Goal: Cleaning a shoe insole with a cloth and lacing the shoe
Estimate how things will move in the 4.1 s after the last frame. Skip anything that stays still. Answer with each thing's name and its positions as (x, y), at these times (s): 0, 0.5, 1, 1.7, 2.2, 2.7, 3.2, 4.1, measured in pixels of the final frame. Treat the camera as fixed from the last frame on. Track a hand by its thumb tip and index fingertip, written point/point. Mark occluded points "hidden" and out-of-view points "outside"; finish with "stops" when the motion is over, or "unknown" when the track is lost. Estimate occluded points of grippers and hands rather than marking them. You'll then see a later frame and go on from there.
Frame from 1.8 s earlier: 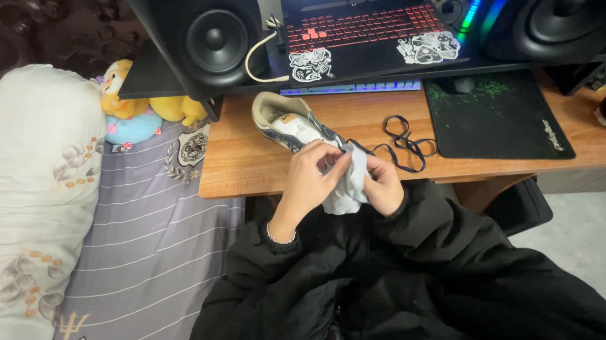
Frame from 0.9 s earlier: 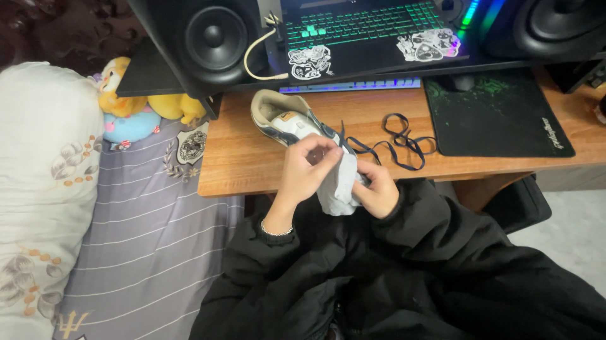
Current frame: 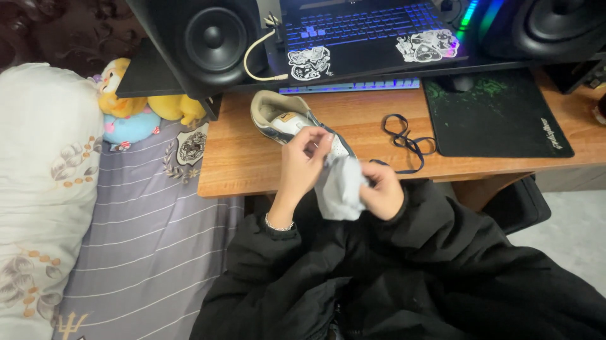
light gray cloth: (340, 189) (344, 187) (335, 205) (346, 186) (340, 195) (346, 186) (342, 192) (349, 185)
left hand: (332, 136)/(329, 136) (348, 148)/(344, 157) (335, 136)/(341, 148) (344, 156)/(356, 145) (315, 132)/(324, 124) (344, 150)/(352, 140) (308, 129)/(315, 120) (342, 156)/(341, 153)
right hand: (345, 184)/(344, 176) (343, 179)/(343, 169) (330, 209)/(328, 202) (351, 167)/(346, 160) (344, 180)/(338, 176) (353, 169)/(351, 174) (347, 177)/(345, 182) (354, 165)/(353, 173)

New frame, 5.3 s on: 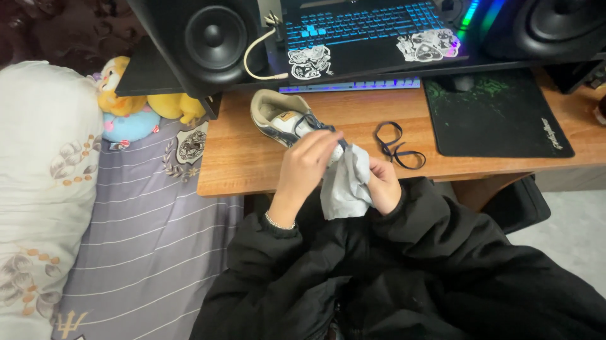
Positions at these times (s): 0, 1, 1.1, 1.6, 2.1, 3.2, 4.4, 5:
navy shoelace: (391, 151) (342, 144) (329, 139) (325, 132) (325, 135) (332, 135) (327, 130) (326, 138)
left hand: (336, 142)/(342, 134) (329, 142)/(336, 133) (320, 136)/(327, 127) (342, 156)/(348, 145) (317, 136)/(322, 129) (330, 148)/(338, 131) (338, 154)/(346, 136) (313, 134)/(321, 121)

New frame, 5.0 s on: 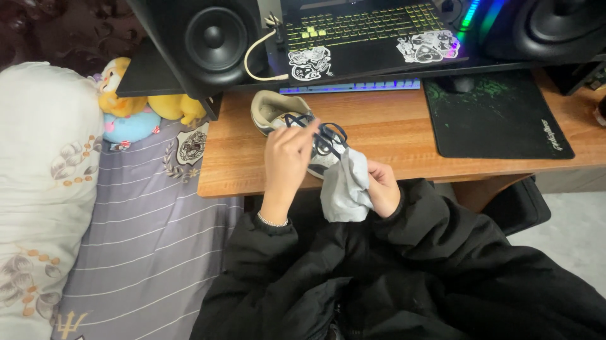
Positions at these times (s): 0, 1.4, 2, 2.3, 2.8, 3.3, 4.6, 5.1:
navy shoelace: (325, 138) (329, 133) (325, 128) (327, 135) (320, 126) (324, 130) (319, 127) (321, 124)
left hand: (312, 134)/(320, 120) (325, 140)/(336, 132) (340, 151)/(348, 143) (317, 135)/(327, 126) (338, 148)/(346, 140) (318, 135)/(327, 126) (337, 149)/(348, 141) (329, 146)/(335, 127)

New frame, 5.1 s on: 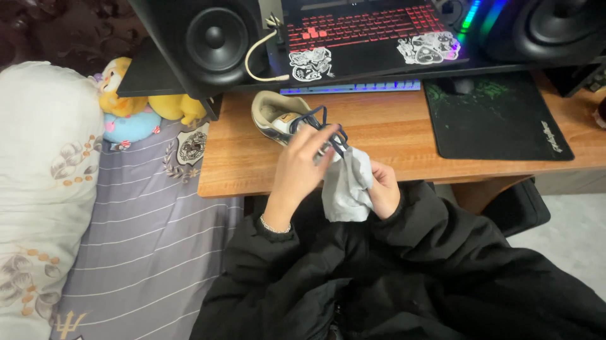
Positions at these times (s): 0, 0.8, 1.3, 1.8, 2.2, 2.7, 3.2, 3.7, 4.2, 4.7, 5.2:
white and navy sneaker: (292, 126) (292, 126) (292, 126) (292, 126) (292, 126) (292, 126) (292, 126) (292, 126) (292, 126) (299, 130) (283, 142)
navy shoelace: (322, 125) (316, 131) (317, 129) (337, 144) (353, 166) (379, 142) (398, 139) (386, 146) (408, 142) (410, 136) (410, 136)
light gray cloth: (347, 187) (348, 184) (514, 103) (484, 116) stops
left hand: (330, 147)/(336, 127) (289, 127)/(299, 113) (318, 140)/(312, 126) (334, 150)/(339, 144) (356, 155)/(359, 150) (323, 134)/(333, 133) (349, 152)/(352, 147) (358, 170)/(325, 142) (339, 142)/(329, 145) (328, 138)/(324, 148) (316, 146)/(300, 162)
right hand: (355, 166)/(355, 179) (361, 163)/(359, 173) (495, 119)/(521, 110) (416, 135)/(432, 103) (362, 157)/(354, 141) (414, 132)/(445, 101) (338, 190)/(333, 182) (404, 131)/(414, 129) (537, 104)/(541, 91) (348, 153)/(352, 140) (364, 155)/(363, 148)

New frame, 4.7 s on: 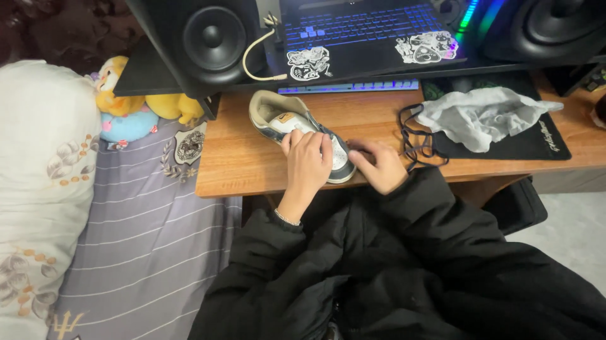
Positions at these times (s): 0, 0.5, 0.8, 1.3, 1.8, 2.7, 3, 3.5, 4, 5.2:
white and navy sneaker: (300, 131) (286, 143) (286, 144) (289, 140) (292, 145) (291, 148) (292, 150) (293, 148) (291, 147) (294, 153)
navy shoelace: (411, 142) (411, 142) (411, 142) (411, 142) (404, 138) (403, 138) (404, 138) (404, 140) (403, 136) (397, 145)
left hand: (328, 137)/(324, 147) (316, 146)/(299, 162) (315, 154)/(296, 156) (316, 163)/(306, 165) (315, 166)/(305, 167) (313, 165)/(305, 163) (313, 166)/(305, 162) (309, 168)/(304, 165) (305, 166)/(305, 160) (292, 155)/(291, 153)
right hand: (347, 153)/(352, 139) (364, 155)/(363, 147) (369, 157)/(371, 147) (343, 123)/(338, 117) (322, 157)/(321, 154) (321, 164)/(323, 162) (320, 163)/(323, 161) (319, 164)/(320, 161) (312, 166)/(313, 159) (419, 117)/(416, 110)

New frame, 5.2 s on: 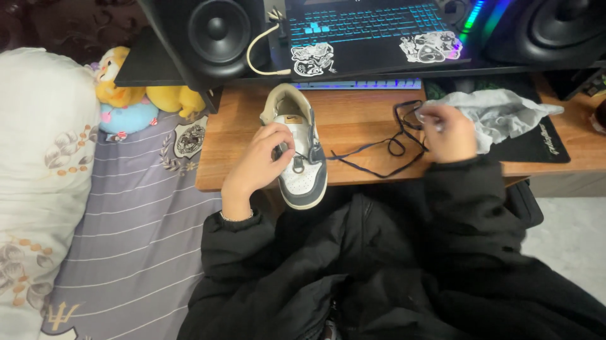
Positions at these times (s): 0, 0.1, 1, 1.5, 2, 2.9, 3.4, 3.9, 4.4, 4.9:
navy shoelace: (398, 144) (396, 142) (393, 141) (394, 131) (397, 133) (394, 141) (394, 141) (393, 141) (389, 140) (379, 136)
left hand: (292, 151)/(292, 149) (288, 146)/(288, 146) (276, 163)/(277, 148) (311, 168)/(308, 160) (328, 167)/(325, 162) (323, 165)/(318, 161) (320, 163)/(318, 160) (319, 162)/(321, 160) (325, 169)/(324, 159) (315, 178)/(315, 173)
right hand: (420, 117)/(417, 110) (426, 125)/(426, 119) (427, 119)/(429, 110) (356, 151)/(350, 151) (346, 163)/(346, 158) (331, 171)/(338, 173) (323, 174)/(330, 176) (323, 172)/(329, 172) (334, 172)/(339, 160) (364, 158)/(366, 144)

